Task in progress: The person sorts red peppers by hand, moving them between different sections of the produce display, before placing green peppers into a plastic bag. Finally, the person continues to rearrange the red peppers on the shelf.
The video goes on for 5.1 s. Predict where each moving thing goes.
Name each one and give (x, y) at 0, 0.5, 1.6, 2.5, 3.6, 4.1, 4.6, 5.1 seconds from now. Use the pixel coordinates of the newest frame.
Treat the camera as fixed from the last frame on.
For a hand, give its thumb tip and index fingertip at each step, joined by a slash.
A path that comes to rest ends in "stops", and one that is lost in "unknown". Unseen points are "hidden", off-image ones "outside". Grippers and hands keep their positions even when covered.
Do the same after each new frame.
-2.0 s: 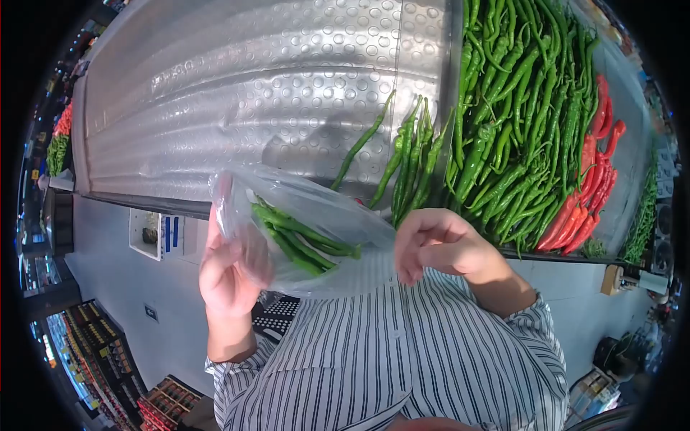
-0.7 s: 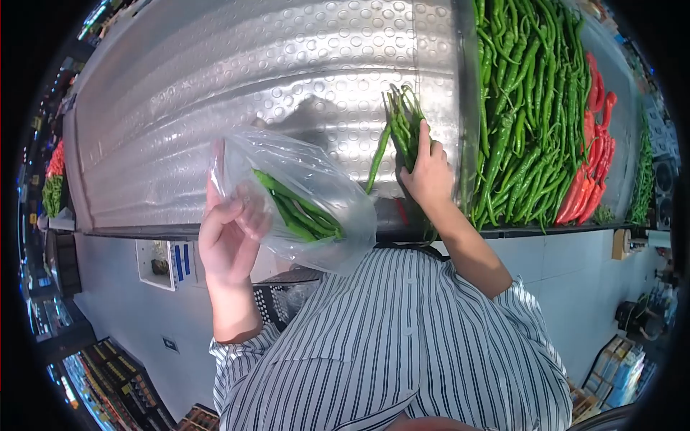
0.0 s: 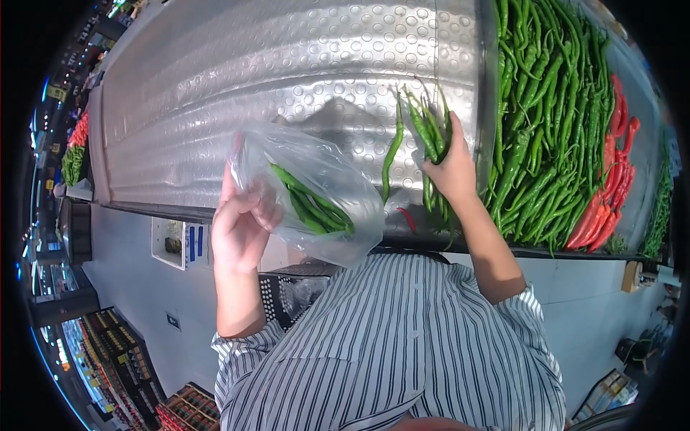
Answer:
clear plastic bag of green peppers: (308, 196) (328, 202) (339, 180) (220, 222) (234, 215) (296, 220) (562, 272) (669, 265)
bunch of long green peppers: (434, 145) (400, 213) (369, 186) (272, 213) (285, 221) (383, 251) (587, 287) (669, 285)
pair of long green peppers: (394, 149) (394, 149) hidden (401, 158) (415, 218) (583, 251) (635, 263) (665, 256)
small red chili: (408, 219) (408, 219) (408, 219) (408, 219) hidden (548, 272) (627, 248) (617, 237)
left hand: (255, 198)/(241, 140) (295, 196)/(291, 127) (247, 215)/(243, 148) (151, 230)/(154, 184) (172, 218)/(178, 168) (216, 258)/(227, 158) (654, 328)/(654, 326) unknown
right hand: (430, 160)/(457, 113) (448, 252)/(366, 208) (327, 139)/(338, 146) (407, 177)/(415, 163) (407, 220)/(407, 215) (548, 279)/(545, 260) (626, 252)/(625, 252) (658, 237)/(656, 234)

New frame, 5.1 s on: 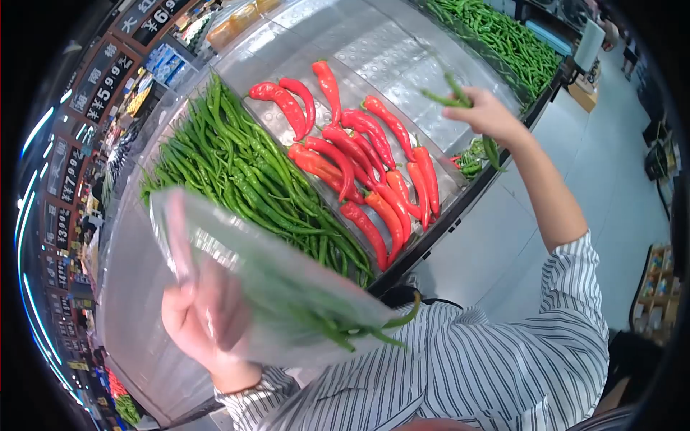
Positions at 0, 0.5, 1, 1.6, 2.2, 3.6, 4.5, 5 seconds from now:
clear plastic bag of green peppers: (275, 286) (486, 49) (506, 52) (477, 63) (467, 91) (466, 114) stops
bunch of long green peppers: (313, 307) (502, 112) (515, 88) (518, 90) (465, 110) (474, 125) stops
pair of long green peppers: (472, 113) (545, 11) (555, 8) (438, 70) hidden hidden hidden hidden
orange-red pepper: (328, 86) (328, 86) (328, 86) (328, 86) (328, 86) (328, 86) (316, 91) (312, 67)
slender red pepper: (303, 99) (303, 99) (303, 99) (303, 99) (303, 99) (303, 99) (300, 91) (293, 66)
left hand: (184, 286)/(183, 198) outside (494, 23)/(482, 16) (493, 43)/(460, 36) (490, 44)/(451, 50) (359, 329)/(359, 318) (341, 272)/(344, 261) (311, 265)/(298, 241)

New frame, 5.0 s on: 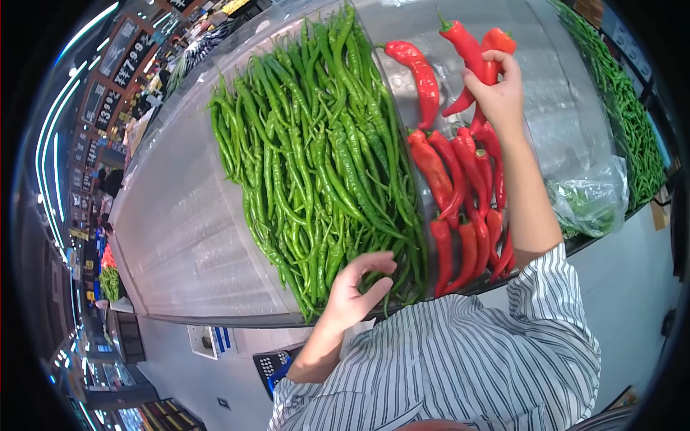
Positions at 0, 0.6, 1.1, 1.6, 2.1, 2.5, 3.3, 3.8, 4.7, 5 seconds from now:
orange-red pepper: (488, 67) (384, 283) (314, 331) (258, 284) (276, 290) stops
slender red pepper: (468, 52) (361, 289) (298, 341) (258, 297) (255, 300) (259, 286) (267, 300) stops
large curved red pepper: (423, 78) (423, 78) (423, 78) (443, 60) (377, 249) (286, 307) (287, 311) (296, 309) (279, 307) (233, 295)
wrinkled dark red pepper: (492, 151) (492, 151) (492, 151) (492, 151) (492, 151) (492, 151) (492, 151) (492, 151) (509, 163) (478, 216)
long red pepper: (519, 158) (519, 158) (519, 158) (519, 158) (519, 158) (519, 158) (519, 158) (519, 158) (518, 184) (440, 208)
left hand: (388, 284)/(388, 254) (335, 270)/(377, 241) (283, 336)/(301, 292) (260, 288)/(255, 273) (256, 285)/(251, 276) (264, 282)/(248, 273) (270, 295)/(279, 285) (276, 297)/(286, 290) (271, 295)/(285, 290) (239, 287)/(236, 291)
right hand: (467, 72)/(484, 59) (389, 289)/(372, 251) (422, 84)/(442, 62) (447, 65)/(454, 69) (392, 246)/(384, 222) (281, 319)/(286, 295) (406, 260)/(445, 213) (486, 170)/(526, 146) (499, 178)/(505, 159) (466, 232)/(472, 202)

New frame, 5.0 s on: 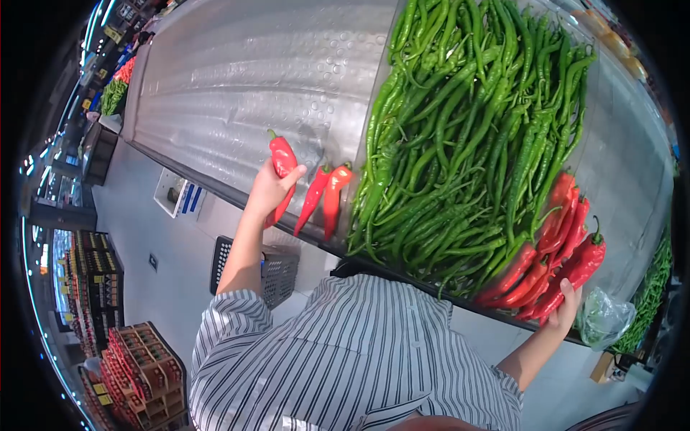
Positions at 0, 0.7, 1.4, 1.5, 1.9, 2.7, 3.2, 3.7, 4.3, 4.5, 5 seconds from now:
large curved red pepper: (284, 175) (300, 175) (302, 183) stops
wrinkled dark red pepper: (574, 275) (323, 134) (343, 102) (342, 101) (337, 113) stops
long red pepper: (546, 242) (345, 153) (362, 117) (359, 124) stops
long red pepper: hidden hidden (533, 301) (533, 301) (565, 306) (566, 295) (345, 211) (313, 116) stops
tapered orange-red pepper: hidden hidden hidden (519, 292) (559, 303) (553, 300) (334, 234) (305, 115) (321, 206) (336, 204) (343, 49)
left hand: (305, 172)/(291, 172) (294, 162)/(291, 153) (348, 119)/(335, 92) (350, 120)/(337, 93) (334, 102)/(323, 90) (482, 312)/(501, 283) (354, 222)/(367, 198) (322, 109)/(324, 102) (332, 190)/(350, 185) (345, 196)/(357, 172) (355, 32)/(359, 31)
right hand: (563, 280)/(570, 260) (301, 157)/(329, 131) (312, 184)/(333, 147) (313, 207)/(336, 169) (539, 312)/(552, 313) (535, 299)/(565, 283) (353, 283)/(374, 226) (344, 280)/(373, 246) (311, 255)/(320, 248) (335, 250)/(341, 242) (545, 289)/(552, 287)

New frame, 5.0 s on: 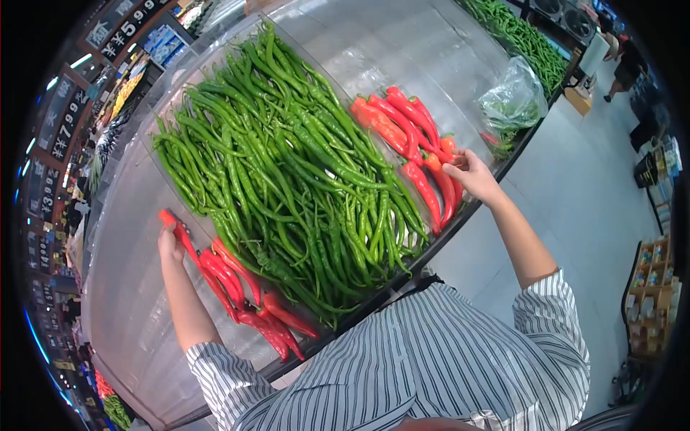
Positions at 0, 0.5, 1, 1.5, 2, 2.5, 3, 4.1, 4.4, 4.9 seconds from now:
tapered orange-red pepper: (181, 237) (192, 223) stops
bunch of three red peppers: (413, 116) (413, 116) (405, 105) (409, 105) (427, 102) (337, 257) (281, 320) (179, 256) (187, 245) (182, 244)
left hand: (173, 221)/(174, 217) (174, 228)/(180, 221) (219, 271)/(216, 259) (255, 271)/(261, 256) (323, 266)/(335, 250) (324, 268)/(327, 237) (280, 347)/(271, 307) (169, 250)/(170, 246) (176, 244)/(164, 245) (187, 249)/(165, 246)
right hand: (442, 167)/(449, 155) (420, 145)/(426, 107) (417, 136)/(426, 100) (425, 126)/(417, 92) (443, 125)/(430, 107) (361, 290)/(340, 240) (292, 336)/(272, 290) (326, 349)/(321, 309) (324, 348)/(314, 312) (444, 196)/(463, 164)

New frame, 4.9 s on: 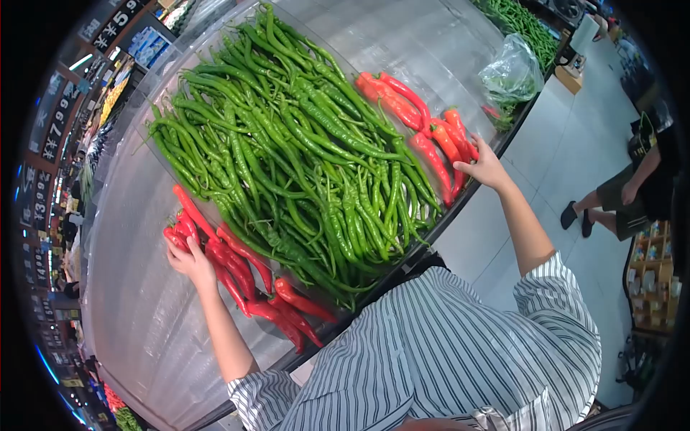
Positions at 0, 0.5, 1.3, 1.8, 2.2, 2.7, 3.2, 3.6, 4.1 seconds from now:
bunch of three orange-red peppers: (453, 142) (452, 138) (458, 132) (426, 136) (325, 258) (239, 340) (255, 336) (258, 331) (260, 333)
left hand: (189, 238)/(166, 238) (300, 253)/(285, 237) (373, 229)/(371, 212) (403, 225)/(382, 186) (338, 269)/(331, 240) (250, 333)/(238, 330) (254, 337)/(246, 337) (251, 335)/(240, 342) (242, 314)/(224, 315)
right hand: (455, 165)/(470, 135) (452, 156)/(461, 110) (458, 138)/(466, 114) (438, 163)/(429, 105) (353, 289)/(321, 227) (367, 333)/(329, 287) (371, 330)/(340, 287) (407, 281)/(379, 254) (441, 127)/(442, 106)

